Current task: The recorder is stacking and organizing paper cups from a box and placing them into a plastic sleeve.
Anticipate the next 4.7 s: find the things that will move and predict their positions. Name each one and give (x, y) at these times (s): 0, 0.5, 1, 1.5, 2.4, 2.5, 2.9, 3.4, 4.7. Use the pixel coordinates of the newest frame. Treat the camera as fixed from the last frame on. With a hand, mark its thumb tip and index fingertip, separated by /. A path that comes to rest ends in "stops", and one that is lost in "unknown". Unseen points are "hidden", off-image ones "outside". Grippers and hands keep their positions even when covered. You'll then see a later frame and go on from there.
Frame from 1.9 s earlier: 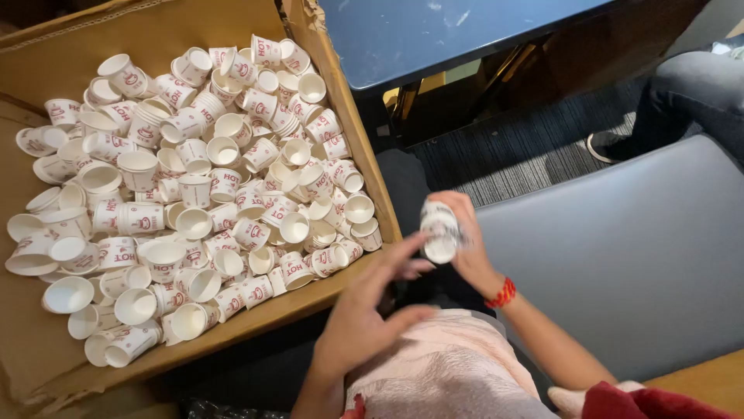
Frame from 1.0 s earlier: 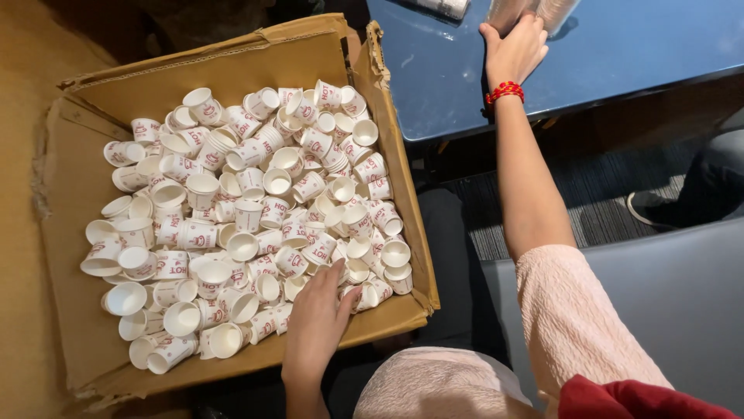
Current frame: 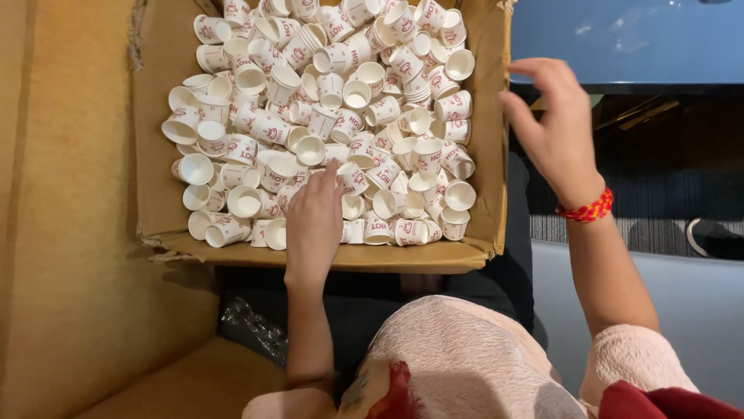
left hand: (341, 187)/(333, 166) (292, 186)/(279, 149) (300, 182)/(300, 156) (313, 185)/(309, 158) (351, 202)/(339, 186) stops
right hand: (502, 98)/(512, 70) (334, 159)/(320, 151) (258, 17)/(265, 13) (263, 50)/(275, 39) (372, 207)/(346, 203) (363, 133)/(342, 123) (394, 68)/(373, 42) (417, 61)/(401, 34) (376, 140)/(372, 127)

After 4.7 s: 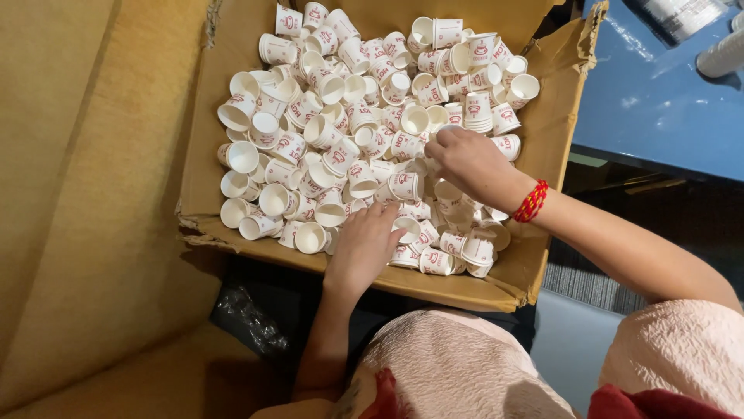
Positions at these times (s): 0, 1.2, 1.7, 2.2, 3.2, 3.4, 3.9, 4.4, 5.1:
stack of nested paper cups: (442, 149) (390, 160) (364, 171) (398, 172) (417, 171) (409, 171) (350, 186) (356, 139) (351, 146)
left hand: (403, 232)/(394, 209) (339, 196)/(336, 172) (317, 199)/(308, 179) (347, 206)/(343, 183) (336, 207)/(336, 190) (337, 206)/(336, 192) (309, 211)/(275, 181) (306, 212)/(271, 182) (310, 212)/(278, 183)
right hand: (441, 171)/(440, 158) (395, 181)/(389, 158) (376, 191)/(361, 179) (409, 200)/(401, 184) (417, 198)/(419, 191) (418, 199)/(412, 184) (367, 212)/(352, 200) (349, 163)/(358, 129) (349, 176)/(349, 159)

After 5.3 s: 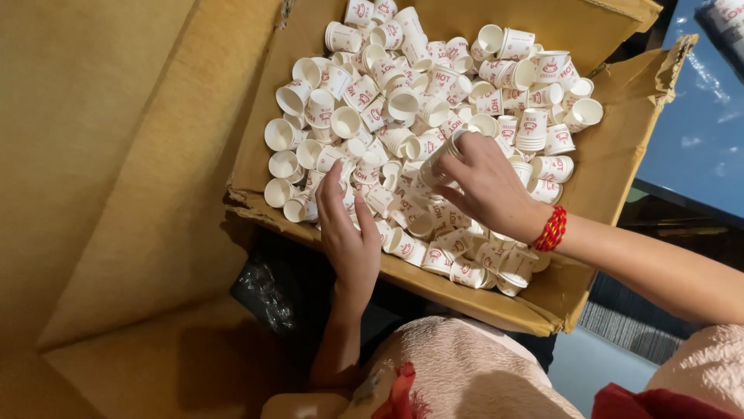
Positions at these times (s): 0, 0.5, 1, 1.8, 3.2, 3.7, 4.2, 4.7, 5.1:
stack of nested paper cups: (445, 159) (413, 202) (410, 186) (383, 205) (412, 225) (401, 210) stops
left hand: (358, 196)/(337, 164) (359, 196)/(341, 163) (358, 195)/(339, 163) (388, 191)/(339, 156) (391, 183)/(420, 196) (405, 184)/(409, 176) (415, 192)/(416, 176) (400, 186)/(412, 169) (397, 183)/(412, 173)
right hand: (436, 191)/(440, 174) (413, 215)/(420, 183) (420, 195)/(439, 170) (435, 217)/(401, 204) (430, 200)/(407, 166) (428, 186)/(429, 177) (433, 192)/(417, 144) (428, 190)/(412, 152) (425, 192)/(408, 157)

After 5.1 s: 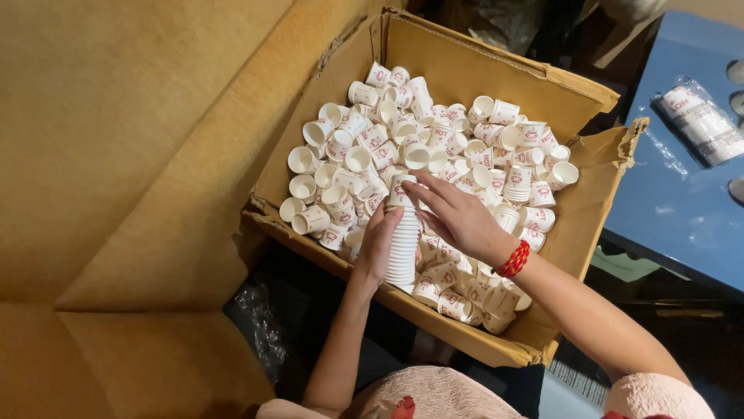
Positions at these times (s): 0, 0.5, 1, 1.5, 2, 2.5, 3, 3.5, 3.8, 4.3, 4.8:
right hand: (420, 216)/(407, 184) (419, 220)/(406, 190) (424, 223)/(410, 196) (421, 227)/(410, 198) (419, 232)/(407, 202) (418, 233)/(406, 203) (419, 237)/(409, 209) (416, 242)/(406, 211) (414, 247)/(403, 212) (413, 253)/(402, 215) (415, 255)/(402, 215)

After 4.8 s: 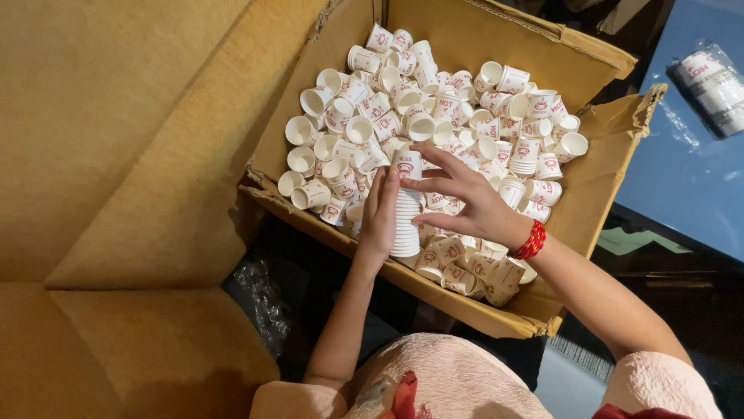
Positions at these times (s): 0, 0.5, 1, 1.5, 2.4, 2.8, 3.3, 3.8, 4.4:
right hand: (420, 227)/(407, 185) (418, 228)/(407, 185) (419, 231)/(406, 184) (415, 233)/(406, 186) (415, 241)/(403, 184) (413, 240)/(401, 179) (413, 243)/(402, 179) (414, 246)/(401, 177) (414, 251)/(399, 176)

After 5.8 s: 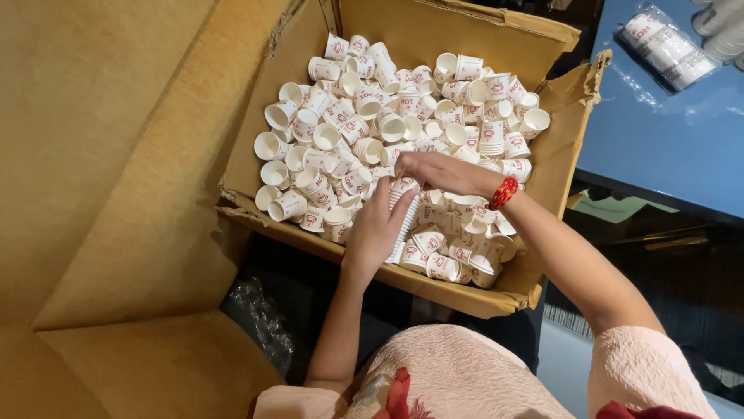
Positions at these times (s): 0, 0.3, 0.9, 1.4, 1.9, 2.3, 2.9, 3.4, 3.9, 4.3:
stack of nested paper cups: (400, 218) (403, 212) (409, 219) (408, 215) (406, 213) (397, 214) (376, 212) (343, 202) (374, 206) (467, 219)
white paper cup with red print: hidden hidden (443, 147) (434, 156) (437, 160) (410, 178) hidden hidden hidden hidden
clear plastic sleeve: (262, 322) (262, 322) (262, 322) (262, 322) (262, 322) (262, 322) (262, 322) (204, 314) (132, 360) (206, 217)
left hand: (411, 191)/(395, 179) (416, 198)/(398, 195) (421, 198)/(406, 192) (420, 196)/(409, 191) (420, 196)/(405, 189) (407, 229)/(381, 201) (202, 324)/(199, 322) (259, 337)/(241, 320) (209, 343)/(197, 325) (252, 271)/(255, 277)
right hand: (405, 162)/(404, 175) (455, 225)/(448, 206) (443, 134)/(433, 116) (435, 162)/(423, 145) (445, 151)/(438, 150) (403, 189)/(404, 167) (359, 197)/(367, 160) (335, 202)/(335, 165) (362, 194)/(361, 196) (467, 198)/(441, 214)

